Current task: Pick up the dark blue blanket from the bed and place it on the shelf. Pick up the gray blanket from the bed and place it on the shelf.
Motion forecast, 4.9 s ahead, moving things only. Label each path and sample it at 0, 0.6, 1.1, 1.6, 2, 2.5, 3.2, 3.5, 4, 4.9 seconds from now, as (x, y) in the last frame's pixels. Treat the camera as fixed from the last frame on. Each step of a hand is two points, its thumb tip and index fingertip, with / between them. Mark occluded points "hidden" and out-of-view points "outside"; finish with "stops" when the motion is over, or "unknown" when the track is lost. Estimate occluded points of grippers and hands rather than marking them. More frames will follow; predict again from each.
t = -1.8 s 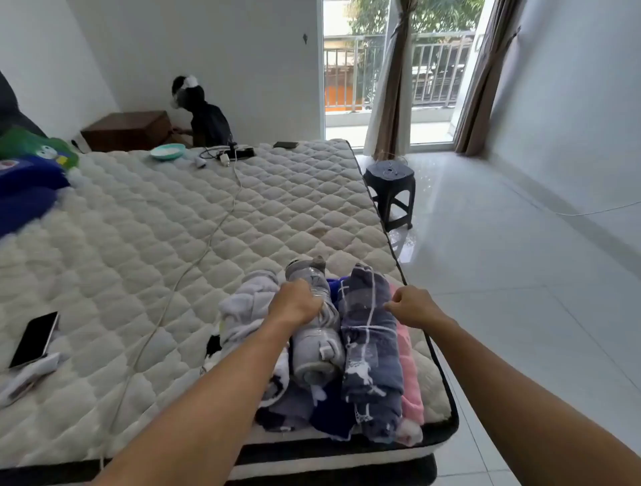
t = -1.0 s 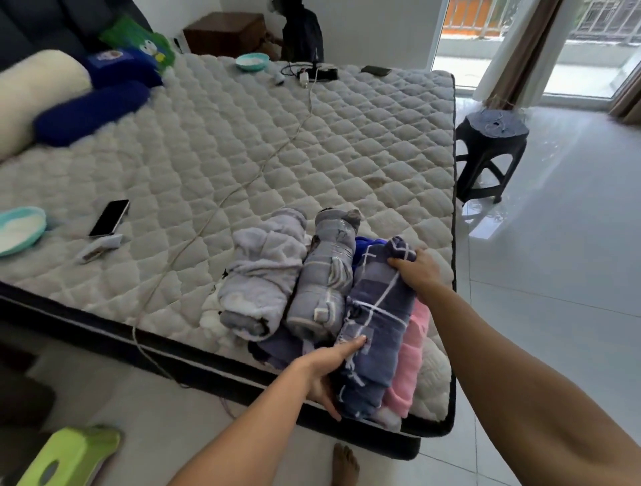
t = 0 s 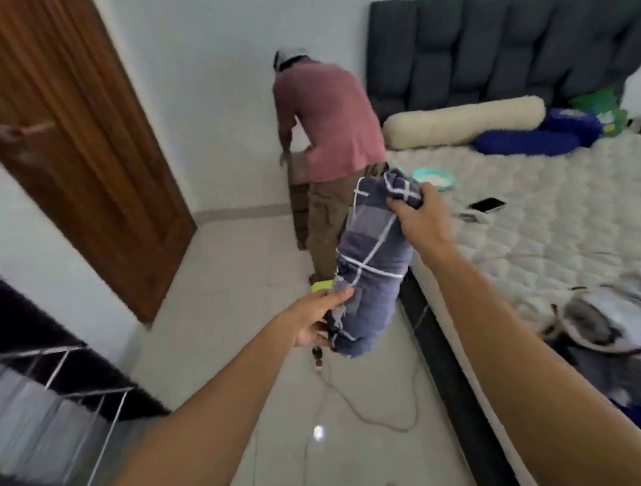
dark blue checked rolled blanket: (373, 263) (56, 253) outside outside outside outside outside outside stops
left hand: (352, 291)/(353, 303) (77, 289)/(79, 289) outside outside outside outside outside (138, 221)/(137, 224) (384, 270)/(381, 271) outside
right hand: (388, 199)/(404, 202) outside/(15, 186) outside outside outside outside outside (162, 213)/(165, 213) (464, 297)/(462, 291) outside

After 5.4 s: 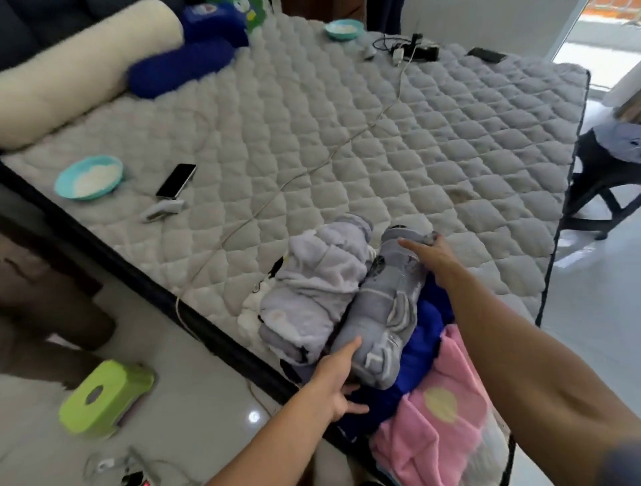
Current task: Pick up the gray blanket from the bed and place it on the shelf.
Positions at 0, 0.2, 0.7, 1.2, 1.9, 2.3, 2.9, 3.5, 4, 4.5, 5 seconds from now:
gray rolled blanket: (389, 306) (387, 305) (373, 350) outside hidden hidden hidden hidden hidden hidden hidden
left hand: (366, 339)/(356, 353) (368, 338)/(358, 353) (344, 404)/(341, 406) outside unknown
right hand: (395, 237)/(426, 235) (396, 240)/(415, 240) (412, 272)/(417, 276) outside unknown

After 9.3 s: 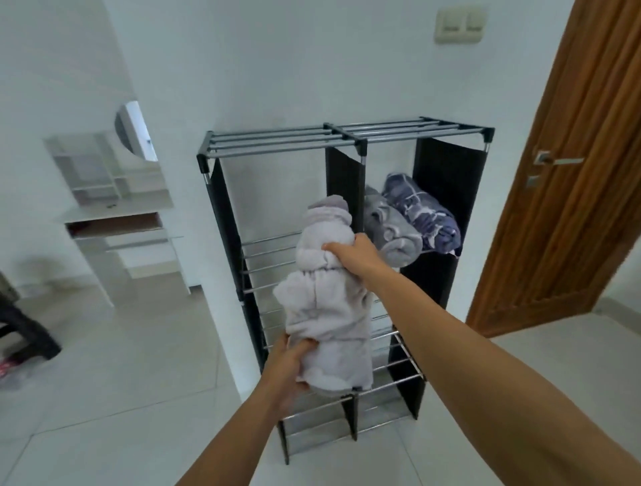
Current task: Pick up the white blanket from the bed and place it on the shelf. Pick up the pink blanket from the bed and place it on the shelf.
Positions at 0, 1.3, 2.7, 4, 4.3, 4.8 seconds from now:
white rolled blanket: (327, 298) (324, 242) hidden hidden hidden hidden
left hand: (318, 339)/(308, 320) (321, 245)/(311, 247) unknown
right hand: (321, 241)/(347, 238) (319, 207)/(330, 202) unknown

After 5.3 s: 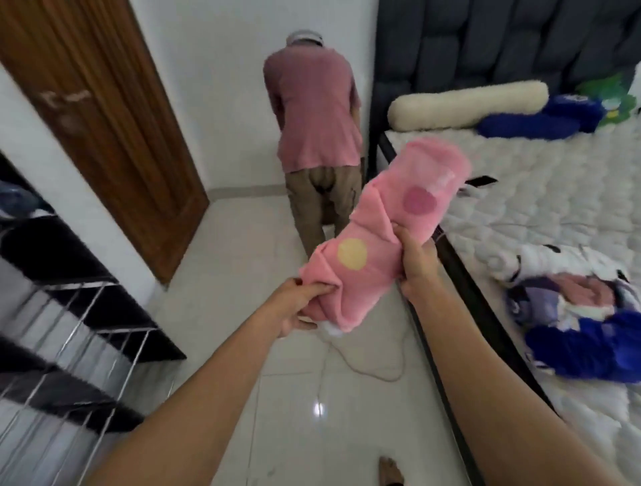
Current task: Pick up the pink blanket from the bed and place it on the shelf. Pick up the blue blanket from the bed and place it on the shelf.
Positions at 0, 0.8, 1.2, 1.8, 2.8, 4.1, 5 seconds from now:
pink dotted rolled blanket: (384, 235) outside outside outside outside stops
royal blue rolled blanket: (586, 348) (586, 348) (586, 348) (586, 348) (586, 348) (586, 348) (634, 360)
left hand: (336, 287)/(320, 281) (27, 327)/(18, 330) outside outside (2, 242)/outside (567, 317)/(548, 321) (600, 343)/(568, 343)
right hand: (388, 227)/(396, 223) outside outside outside outside (632, 372)/(623, 387) outside

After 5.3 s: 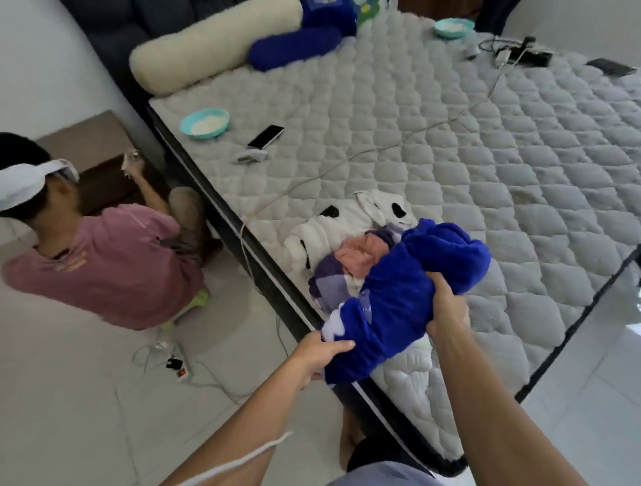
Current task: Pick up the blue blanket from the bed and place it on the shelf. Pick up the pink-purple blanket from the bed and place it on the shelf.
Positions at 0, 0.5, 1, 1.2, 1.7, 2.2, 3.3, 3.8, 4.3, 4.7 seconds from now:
royal blue rolled blanket: (403, 299) (125, 387) outside outside outside outside outside outside hidden hidden
left hand: (355, 343)/(338, 337) outside outside outside outside outside outside outside (179, 293)/(186, 291) (312, 270)/(308, 268)
right hand: (425, 270)/(435, 278) (94, 362)/(146, 315) outside outside outside outside outside outside (251, 312)/(243, 309) (361, 286)/(356, 284)

